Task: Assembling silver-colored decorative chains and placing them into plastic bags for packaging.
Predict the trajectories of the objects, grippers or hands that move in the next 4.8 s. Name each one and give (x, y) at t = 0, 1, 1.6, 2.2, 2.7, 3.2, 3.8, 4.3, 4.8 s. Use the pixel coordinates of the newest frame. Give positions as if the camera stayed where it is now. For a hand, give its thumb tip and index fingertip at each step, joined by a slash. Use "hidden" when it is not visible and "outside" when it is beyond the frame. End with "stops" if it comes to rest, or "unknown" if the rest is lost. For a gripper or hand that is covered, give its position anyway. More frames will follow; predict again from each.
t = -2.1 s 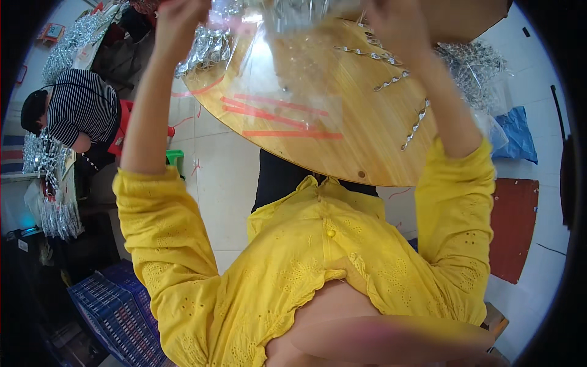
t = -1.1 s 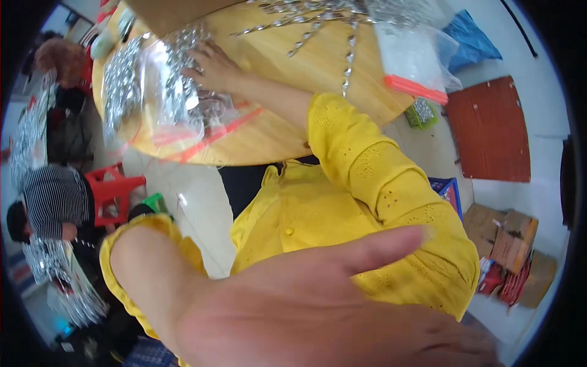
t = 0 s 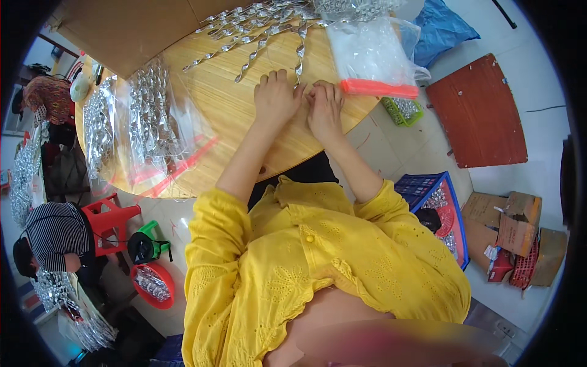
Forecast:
twisted silver strip: (301, 50) (251, 155) (227, 161) (225, 171) (225, 173) (225, 174) (225, 173) (232, 163) (225, 159)
thin pale string: hidden (316, 83) (268, 87) (239, 124) (236, 125) (238, 126) (236, 138) (245, 86) (248, 74)
left hand: (303, 89)/(287, 78) (254, 143)/(236, 142) (240, 118)/(240, 114) (227, 131)/(239, 129) (229, 132)/(239, 127) (229, 134)/(241, 132) (227, 121)/(235, 118) (237, 85)/(244, 87) (227, 82)/(235, 85)
right hand: (314, 99)/(316, 94) (319, 84)/(323, 77) (274, 90)/(276, 85) (246, 127)/(250, 127) (245, 130)/(249, 129) (245, 129)/(249, 127) (245, 127)/(245, 110) (257, 80)/(259, 74) (270, 67)/(269, 59)

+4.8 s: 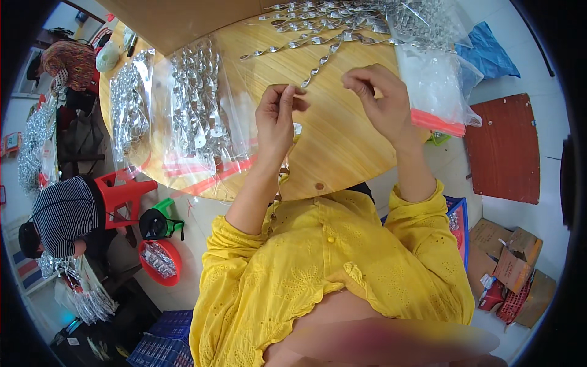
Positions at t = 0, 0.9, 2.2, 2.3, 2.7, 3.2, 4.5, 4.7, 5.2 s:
twisted silver strip: (283, 172) (291, 175) (279, 190) (282, 184) (280, 180) (278, 181) (268, 188) (266, 193) (288, 141)
thin pale string: (321, 86) (337, 97) (315, 110) (319, 103) (308, 111) (309, 131) (297, 137) (293, 141) hidden
left hand: (295, 89)/(301, 93) (333, 94)/(335, 100) (312, 120)/(315, 110) (309, 118)/(314, 113) (305, 120)/(312, 117) (305, 131)/(310, 136) (283, 141)/(293, 143) (280, 142)/(290, 144) (269, 54)/(272, 55)
right hand: (348, 86)/(348, 77) (344, 103)/(344, 94) (330, 114)/(335, 99) (336, 110)/(334, 98) (322, 124)/(310, 111) (320, 128)/(308, 122) (359, 118)/(356, 112) (373, 107)/(373, 100) (343, 77)/(349, 72)

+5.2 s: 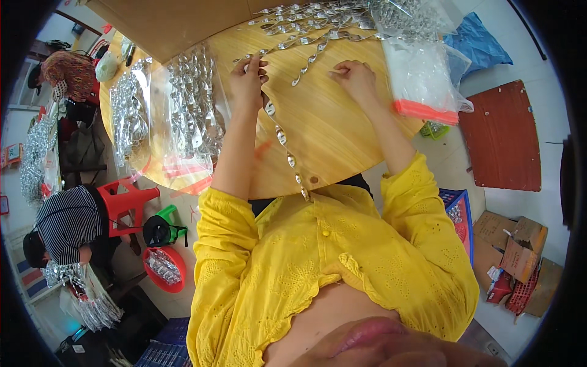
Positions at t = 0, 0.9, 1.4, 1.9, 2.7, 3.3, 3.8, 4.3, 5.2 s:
twisted silver strip: (281, 138) (298, 131) (263, 141) stops
twisted silver strip: (320, 49) (315, 51) (315, 71) (299, 72) (241, 138) (303, 157) (296, 164) (292, 160) (306, 143)
twisted silver strip: (283, 46) (289, 52) (291, 60) stops
left hand: (260, 58)/(263, 59) (298, 92)/(289, 90) (280, 106)/(275, 96) (331, 70)/(323, 60) (250, 107)/(252, 94) (326, 123)/(320, 97) (317, 126)/(322, 120) (302, 105)/(291, 84) (249, 57)/(264, 51)
right hand: (333, 76)/(339, 70) (393, 51)/(387, 52) (395, 61)/(386, 61) (373, 98)/(369, 90) (327, 124)/(324, 122) (360, 100)/(355, 97) (349, 105)/(346, 101) (304, 67)/(306, 61) (271, 40)/(272, 38)

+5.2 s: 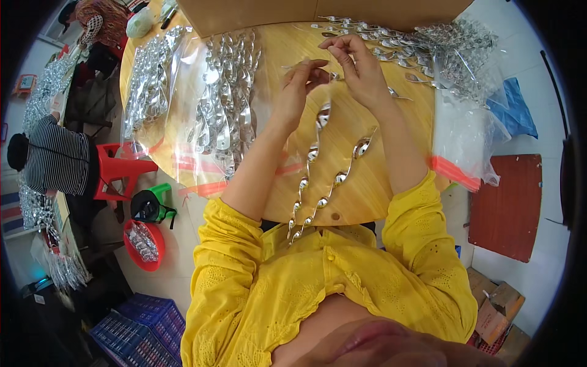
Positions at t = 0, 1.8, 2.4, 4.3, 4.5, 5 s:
twisted silver strip: (340, 179) (340, 179) (322, 149) (284, 133) (277, 130) (283, 137)
thin pale string: hidden hidden hidden (421, 31) (375, 49) (327, 74)
left hand: (307, 61)/(322, 59) (350, 123)/(336, 105) (334, 98)/(339, 86) (240, 50)/(267, 35) (238, 52)/(267, 38) (258, 54)/(284, 49)
right hand: (336, 51)/(337, 49) (471, 42)/(481, 30) (372, 61)/(362, 37) (447, 69)/(437, 61) (358, 59)/(359, 55) (328, 82)/(332, 78)

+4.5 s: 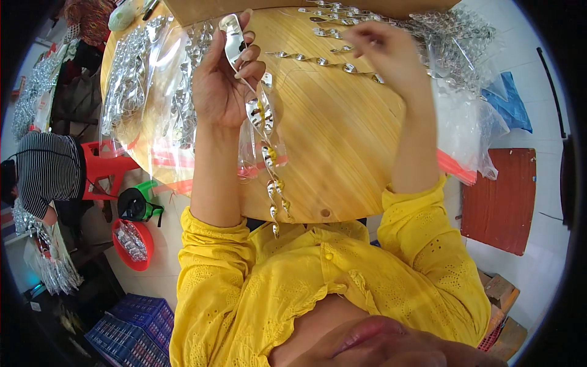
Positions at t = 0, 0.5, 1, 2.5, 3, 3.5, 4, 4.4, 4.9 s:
twisted silver strip: (258, 117) (266, 125) (265, 123) (291, 131) (293, 133) (286, 135) (293, 139) (296, 154) (307, 145)
thin pale string: (370, 30) (316, 60) (323, 53) (312, 52) (313, 56) (302, 70) (321, 63) (332, 54) (308, 71)
left hand: (217, 35)/(250, 19) (240, 38)/(269, 32) (238, 38)/(268, 32) (295, 48)/(314, 53) (300, 50)/(319, 55) (300, 52)/(320, 58) (284, 48)/(300, 51) (311, 63)/(309, 66) (309, 56)/(313, 66)
right hand: (350, 42)/(351, 38) (316, 69)/(321, 65) (325, 54)/(331, 54) (324, 57)/(327, 57) (321, 60)/(325, 30) (315, 66)/(319, 14) (351, 72)/(353, 72) (357, 57)/(357, 55) (324, 73)/(326, 64)

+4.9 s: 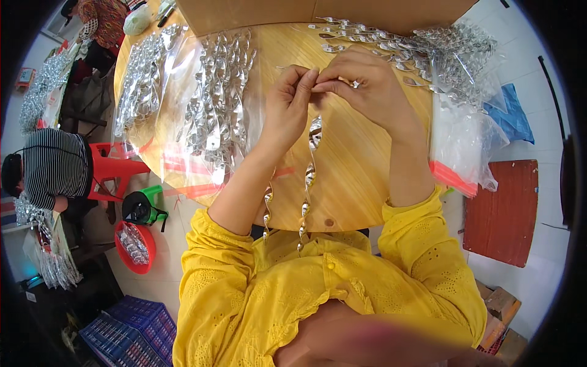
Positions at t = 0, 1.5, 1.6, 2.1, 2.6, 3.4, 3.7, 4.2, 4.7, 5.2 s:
twisted silver strip: (312, 156) (303, 155) (294, 150) (283, 159) (284, 156) (291, 152) (286, 154) (287, 163) (289, 163) (296, 158)
thin pale string: (315, 85) (333, 54) (322, 48) (317, 60) (308, 55) (281, 48) (300, 63) (300, 68) (330, 55) (318, 75)
left hand: (315, 71)/(319, 81) (306, 74)/(315, 66) (295, 68)/(302, 54) (312, 74)/(316, 67) (304, 66)/(313, 64) (275, 61)/(283, 59) (294, 67)/(300, 66) (300, 68)/(308, 79) (303, 71)/(312, 80) (300, 83)/(302, 85)
right hand: (329, 87)/(331, 79) (356, 39)/(374, 33) (350, 45)/(366, 38) (337, 53)/(338, 40) (337, 49)/(327, 50) (320, 66)/(289, 50) (315, 71)/(303, 55) (311, 68)/(308, 66) (355, 39)/(340, 44) (345, 44)/(341, 55)

